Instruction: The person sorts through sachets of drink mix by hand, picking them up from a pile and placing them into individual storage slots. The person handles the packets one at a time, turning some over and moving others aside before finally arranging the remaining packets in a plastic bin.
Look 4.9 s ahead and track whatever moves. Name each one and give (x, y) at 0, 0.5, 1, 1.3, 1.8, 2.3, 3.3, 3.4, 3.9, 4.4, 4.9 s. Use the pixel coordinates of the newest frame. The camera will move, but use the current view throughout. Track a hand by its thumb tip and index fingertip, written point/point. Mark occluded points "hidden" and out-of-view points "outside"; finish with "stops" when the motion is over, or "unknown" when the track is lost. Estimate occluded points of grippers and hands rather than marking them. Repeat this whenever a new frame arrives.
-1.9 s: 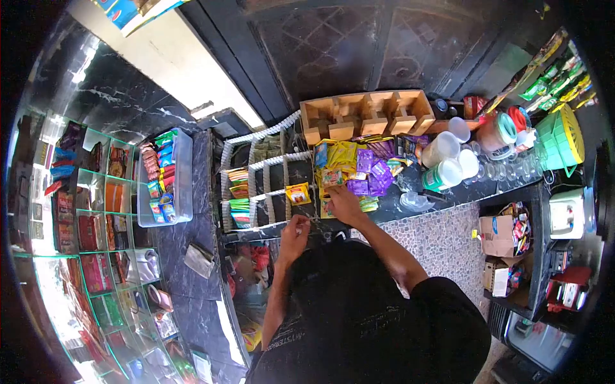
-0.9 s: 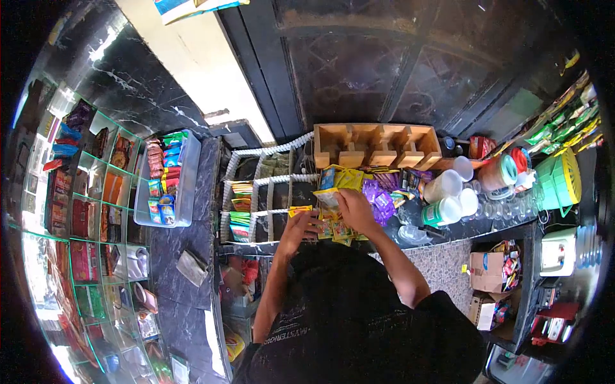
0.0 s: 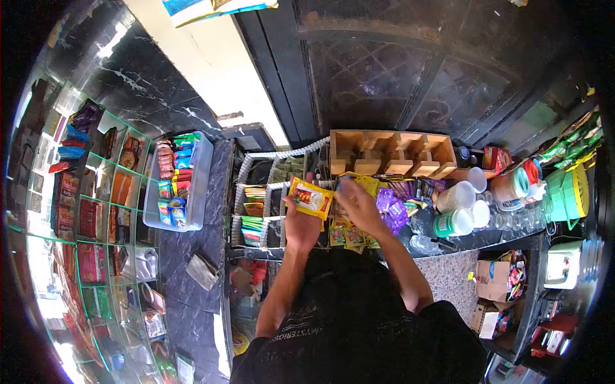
yellow drink sachet: (310, 198) (339, 213) (329, 208) (323, 210) (329, 213) (300, 213) (329, 228) (333, 232) (324, 215) (326, 220) (320, 220)
yellow drink sachet: hidden hidden hidden hidden hidden (352, 210) (344, 205) (348, 213) (331, 203) (338, 200) (337, 203)
left hand: (285, 196)/(300, 176) (335, 215)/(337, 208) (315, 195)/(332, 194) (323, 203)/(331, 197) (325, 220)/(330, 216) (298, 217)/(299, 205) (327, 203)/(336, 202) (336, 208)/(346, 206) (336, 208)/(339, 198) (336, 212)/(335, 194) (332, 214)/(329, 195)
right hand: (337, 195)/(345, 178) (348, 192)/(348, 191) (345, 197)/(340, 178) (327, 214)/(325, 185) (335, 202)/(336, 201) (351, 217)/(360, 212) (359, 197)/(357, 184) (358, 194)/(355, 182) (335, 213)/(329, 189) (346, 203)/(342, 180) (357, 180)/(356, 171)

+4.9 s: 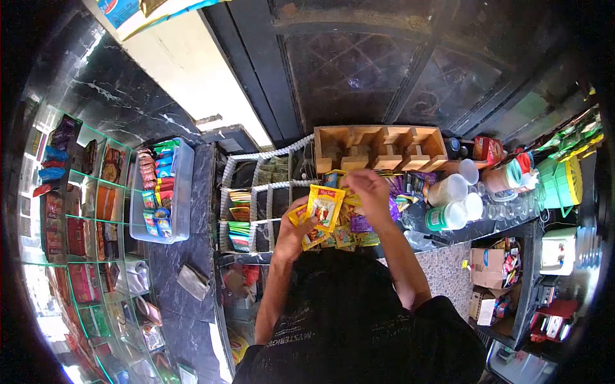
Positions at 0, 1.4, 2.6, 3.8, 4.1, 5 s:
yellow drink sachet: (324, 207) (310, 227) (307, 219) (303, 227) stops
left hand: (319, 219)/(316, 199) (308, 215)/(313, 203) (303, 224)/(305, 214) (294, 230)/(293, 222) (294, 231)/(290, 213) (294, 229)/(290, 214)
right hand: (344, 183)/(343, 172) (307, 209)/(305, 201) (309, 232)/(312, 218) (309, 234)/(312, 224) (308, 230)/(313, 212) (315, 224)/(319, 207)

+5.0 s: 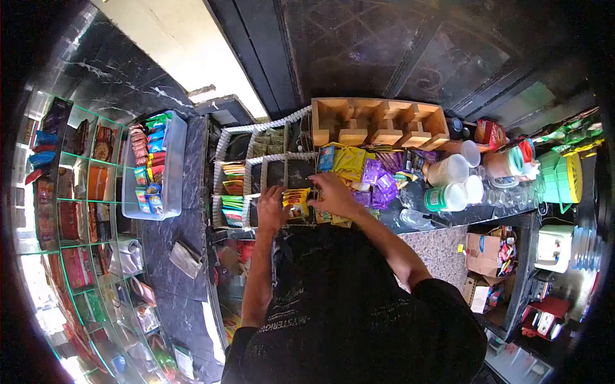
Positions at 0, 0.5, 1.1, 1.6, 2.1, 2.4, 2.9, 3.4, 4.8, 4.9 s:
yellow drink sachet: (297, 206) (295, 210) (294, 173) (298, 187) (296, 177) (296, 175) (296, 178) (296, 175) (298, 168) (298, 168)
yellow drink sachet: (296, 198) (294, 203) (295, 165) (297, 180) (295, 167) (297, 158) (297, 157) (298, 155) stops
yellow drink sachet: (296, 203) (294, 206) (295, 168) (298, 183) (296, 172) (297, 167) (297, 166) (297, 164) stops
left hand: (289, 203)/(285, 187) (289, 211)/(289, 201) (285, 163)/(286, 160) (289, 182)/(291, 175) (289, 168)/(286, 159) (285, 170)/(280, 161) (288, 172)/(285, 166) (283, 168)/(283, 166) (305, 179)/(303, 179) (310, 179)/(309, 179)
right hand: (311, 198)/(315, 180) (304, 215)/(300, 199) (295, 168)/(296, 154) (302, 185)/(301, 173) (300, 174)/(299, 159) (306, 171)/(313, 154) (309, 171)/(312, 167) (308, 167)/(311, 166) (365, 168)/(369, 167) (369, 162)/(372, 162)

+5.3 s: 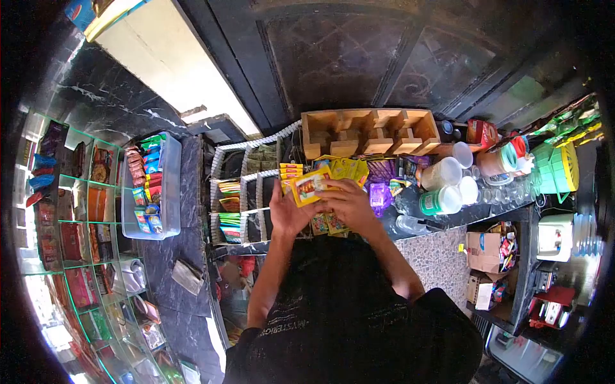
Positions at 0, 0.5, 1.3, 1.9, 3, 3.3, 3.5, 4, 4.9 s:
yellow drink sachet: (311, 186) (315, 195) (336, 213) (313, 220) (303, 215) (305, 219) (302, 219) (299, 223) (308, 203)
yellow drink sachet: hidden hidden hidden (351, 192) (356, 182) (322, 191) (316, 190) (312, 190) (312, 197)
left hand: (287, 180)/(314, 173) (308, 189)/(316, 178) (334, 218)/(335, 217) (314, 223)/(317, 209) (309, 201)/(310, 189) (308, 194)/(311, 187) (306, 196)/(308, 187) (300, 199)/(301, 188) (301, 201)/(299, 194)
right hand: (328, 203)/(327, 203) (315, 203)/(314, 172) (342, 199)/(342, 192) (352, 175)/(355, 173) (357, 175)/(365, 177) (332, 180)/(335, 174) (328, 177)/(329, 166) (329, 175)/(331, 150) (319, 197)/(318, 190)

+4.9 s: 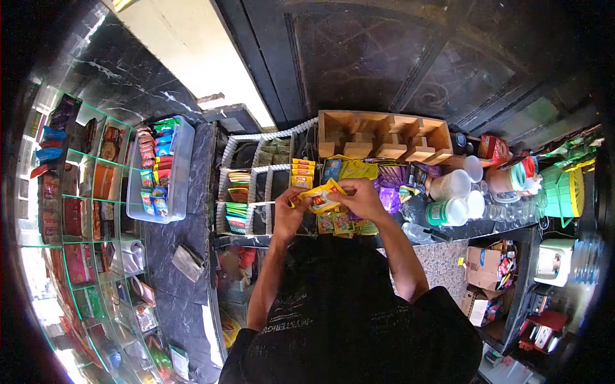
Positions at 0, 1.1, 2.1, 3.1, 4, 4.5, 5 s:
yellow drink sachet: (318, 201) (325, 205) (307, 215) (325, 210) (303, 189) stops
yellow drink sachet: (323, 195) (328, 202) (317, 210) (327, 207) (303, 187) stops
left hand: (311, 198)/(310, 191) (312, 202)/(312, 194) (287, 186)/(308, 183) (331, 222)/(330, 211) (299, 193)/(293, 181) (294, 199)/(293, 189) (296, 198)/(292, 185)
right hand: (330, 196)/(330, 189) (332, 198)/(330, 191) (314, 198)/(320, 188) (327, 204)/(329, 196) (300, 189)/(303, 183) (301, 181)/(303, 175) (300, 178)/(303, 172)

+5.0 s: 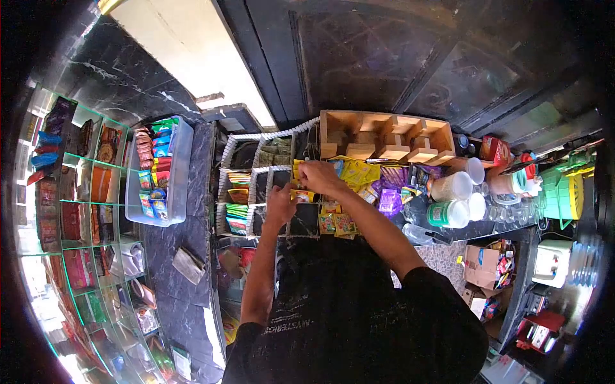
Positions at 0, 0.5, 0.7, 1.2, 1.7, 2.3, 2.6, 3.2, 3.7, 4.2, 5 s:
yellow drink sachet: hidden hidden hidden hidden (349, 194) (353, 192) (348, 183) (327, 186) (309, 188) (318, 200) (321, 202)
left hand: (298, 199)/(293, 186) (297, 193)/(294, 181) (297, 193)/(295, 184) (297, 191)/(293, 184) (305, 189)/(300, 178) (318, 195)/(316, 187) (334, 191)/(342, 197) (312, 176)/(323, 172) (289, 169)/(306, 165) (311, 178)/(307, 180) (315, 185)/(316, 189)
right hand: (302, 179)/(304, 174) (303, 180)/(307, 173) (303, 183)/(308, 178) (334, 167)/(339, 165) (347, 195)/(352, 197) (353, 189)/(355, 195) (352, 190)/(351, 197) (337, 195)/(345, 171) (323, 226)/(316, 209) (359, 175)/(336, 173) (342, 189)/(340, 185)

